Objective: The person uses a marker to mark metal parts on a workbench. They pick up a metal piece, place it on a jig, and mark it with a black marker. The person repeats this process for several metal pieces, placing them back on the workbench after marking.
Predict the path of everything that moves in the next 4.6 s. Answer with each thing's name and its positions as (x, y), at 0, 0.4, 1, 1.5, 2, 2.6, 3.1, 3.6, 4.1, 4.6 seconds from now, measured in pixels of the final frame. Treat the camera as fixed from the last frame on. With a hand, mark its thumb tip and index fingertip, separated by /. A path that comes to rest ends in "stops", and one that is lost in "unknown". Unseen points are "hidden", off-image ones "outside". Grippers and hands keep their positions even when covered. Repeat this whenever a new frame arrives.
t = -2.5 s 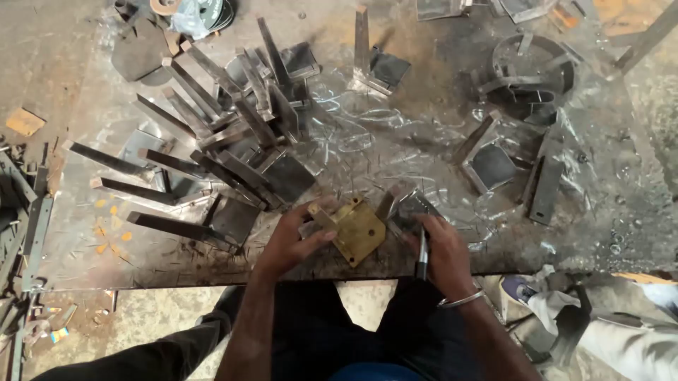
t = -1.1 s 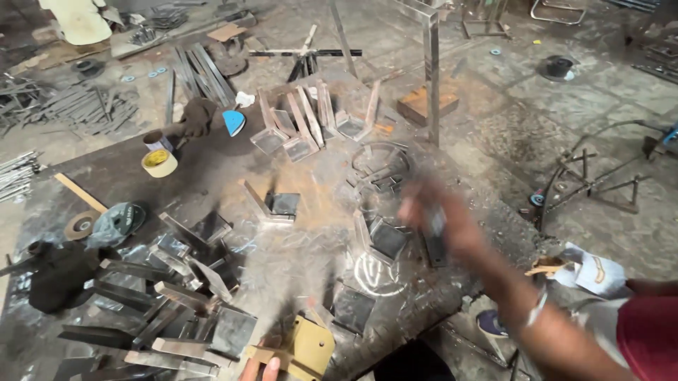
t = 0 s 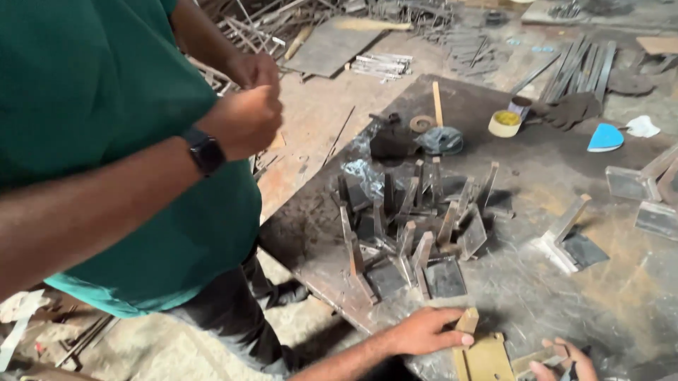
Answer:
black and grey marker: outside (579, 372) (569, 370) (544, 358) outside outside (467, 364) (519, 368) outside outside
yellow metal bracket jig: (480, 355) (477, 360) (477, 360) (477, 360) (476, 361) (494, 306) (515, 322) (513, 324) stops
steel bracket with square plate: outside outside outside outside outside outside (529, 366) (512, 363) (512, 366) (513, 369)
left hand: (469, 343)/(470, 323) (501, 319)/(507, 273) (509, 334)/(544, 285) (512, 330)/(541, 283) (445, 354)/(453, 317) (485, 304)/(475, 285) (482, 323)/(492, 312) (492, 350)/(500, 316) (484, 346)/(482, 322) (486, 348)/(479, 324)

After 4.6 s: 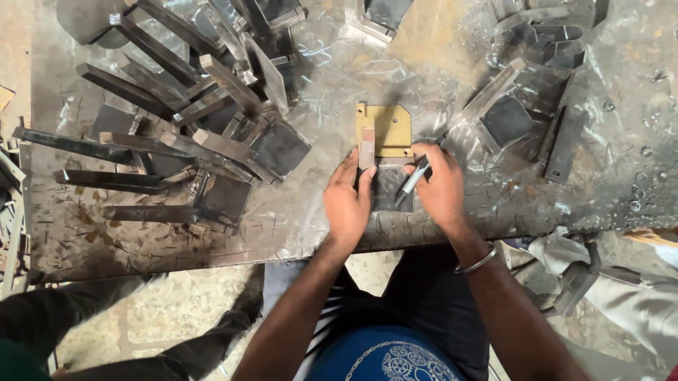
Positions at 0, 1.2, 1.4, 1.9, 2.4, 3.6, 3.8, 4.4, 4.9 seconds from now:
black and grey marker: (417, 174) (388, 176) (388, 177) (389, 175) (387, 177) (396, 186) (396, 185) (389, 190) (389, 179)
steel bracket with square plate: (386, 184) (379, 185) (379, 186) (379, 187) (376, 188) (384, 210) (385, 213) (385, 207) (385, 193)
left hand: (370, 168)/(355, 151) (375, 171)/(352, 152) (374, 173)/(353, 152) (373, 172)/(355, 154) (377, 176)/(354, 148) (377, 185)/(360, 161) (382, 183)/(358, 160) (379, 182)/(353, 160) (376, 174)/(354, 149)
right hand: (406, 168)/(416, 148) (380, 168)/(386, 147) (380, 169)/(385, 148) (381, 168)/(385, 146) (380, 165)/(384, 146) (388, 175)/(392, 154) (388, 174)/(392, 153) (386, 177)/(388, 158) (382, 169)/(385, 149)

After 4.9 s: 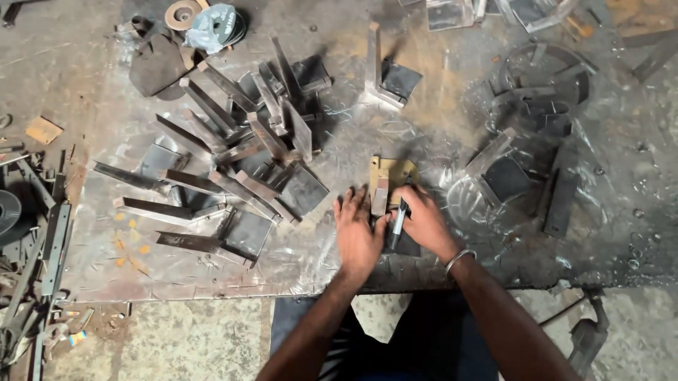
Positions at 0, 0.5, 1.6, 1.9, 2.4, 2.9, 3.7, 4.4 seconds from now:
black and grey marker: (398, 222) (400, 218) (399, 225) (398, 226) (393, 228) (465, 209) (463, 213) (460, 213)
yellow metal bracket jig: (392, 176) (393, 178) (389, 182) (388, 182) (389, 183) stops
left hand: (387, 217)/(368, 193) (387, 221)/(376, 177) (385, 229)/(383, 187) (385, 227)/(383, 185) (385, 227)/(383, 184) (384, 231)/(381, 190) (383, 230)/(378, 182) (384, 230)/(377, 182)
right hand: (392, 213)/(396, 194) (392, 214)/(397, 197) (390, 218)/(396, 205) (390, 218)/(395, 203) (393, 218)/(394, 199) (438, 207)/(432, 202) (432, 216)/(434, 214) (428, 216)/(430, 213)

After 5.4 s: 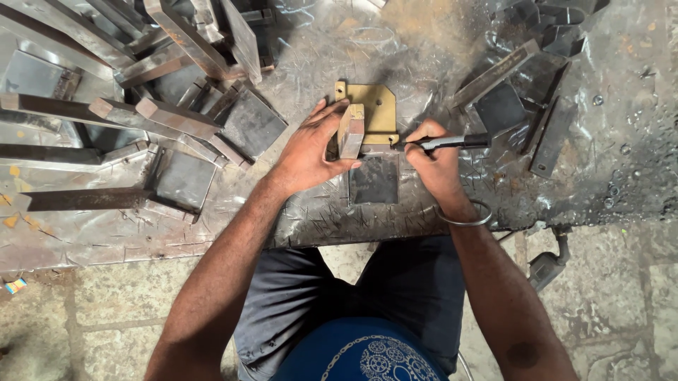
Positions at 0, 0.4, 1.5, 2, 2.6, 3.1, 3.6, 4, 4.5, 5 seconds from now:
black and grey marker: (445, 142) (443, 148) (444, 145) (443, 145) (441, 146) (444, 143) (440, 143) (440, 144) (442, 151) (416, 171)
yellow metal bracket jig: (368, 112) (366, 120) (369, 117) (369, 116) (367, 119) (366, 118) (365, 119) (365, 119) (368, 122) (369, 133)
steel bracket with square plate: (370, 174) (367, 185) (373, 180) (372, 179) (371, 181) (370, 180) (371, 180) (371, 181) (369, 183) (373, 200)
left hand: (358, 166)/(352, 107) (358, 173)/(347, 111) (361, 171)/(355, 113) (360, 170)/(355, 114) (359, 173)/(354, 118) (358, 173)/(353, 117) (359, 173)/(353, 117) (358, 173)/(353, 118) (358, 171)/(351, 114) (344, 167)/(354, 116)
right hand: (409, 147)/(410, 145) (405, 155)/(407, 153) (409, 149)/(412, 147) (409, 152)/(412, 151) (409, 154)/(409, 153) (410, 151)/(411, 147) (407, 149)/(410, 148) (408, 154)/(409, 152) (414, 137)/(410, 122) (387, 155)/(396, 129)

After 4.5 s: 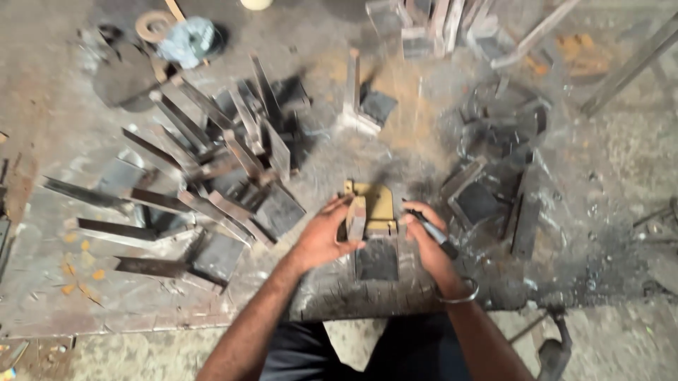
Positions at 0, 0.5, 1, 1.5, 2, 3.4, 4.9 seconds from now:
black and grey marker: (432, 232) (412, 247) (392, 257) (392, 256) (405, 231) (472, 284) (455, 284)
yellow metal bracket jig: (371, 207) (372, 213) (361, 212) (336, 205) (313, 200) (447, 259) (455, 250)
steel bracket with square plate: (372, 255) (374, 260) (369, 259) (367, 259) (372, 239) (287, 91) (287, 91)
left hand: (363, 247)/(357, 201) (352, 235)/(360, 200) (339, 204)/(351, 198) (329, 206)/(317, 196) (300, 203)/(286, 196) (430, 272)/(425, 243) (282, 41)/(268, 29)
right hand: (408, 220)/(405, 209) (387, 234)/(393, 212) (372, 247)/(378, 222) (371, 247)/(378, 222) (381, 221)/(388, 204) (448, 269)/(460, 244) (430, 263)/(442, 246)

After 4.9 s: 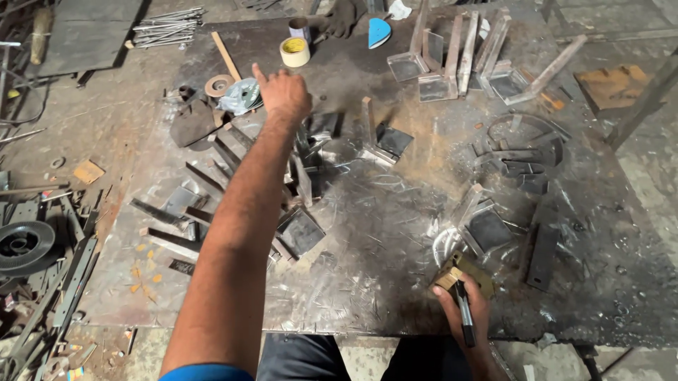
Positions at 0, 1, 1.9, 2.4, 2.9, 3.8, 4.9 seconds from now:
black and grey marker: (464, 312) (448, 306) (382, 291) (409, 284) (400, 279) (394, 281) (393, 274)
yellow metal bracket jig: (464, 277) (461, 271) (403, 270) (383, 288) (380, 281) (373, 278) (382, 275)
steel bracket with square plate: (483, 228) (478, 222) (386, 224) (380, 240) (384, 236) (380, 233) (390, 226)
left hand: (305, 93)/(295, 84) (467, 212)/(456, 202) (368, 239)/(370, 222) (378, 262)/(370, 230) (380, 261)/(371, 233) (370, 264)/(355, 251) (377, 269)/(373, 227)
right hand: (438, 289)/(452, 273) (424, 282)/(441, 268) (370, 263)/(388, 254) (391, 268)/(404, 241) (386, 268)/(391, 250) (382, 269)/(387, 248) (385, 262)/(388, 244)

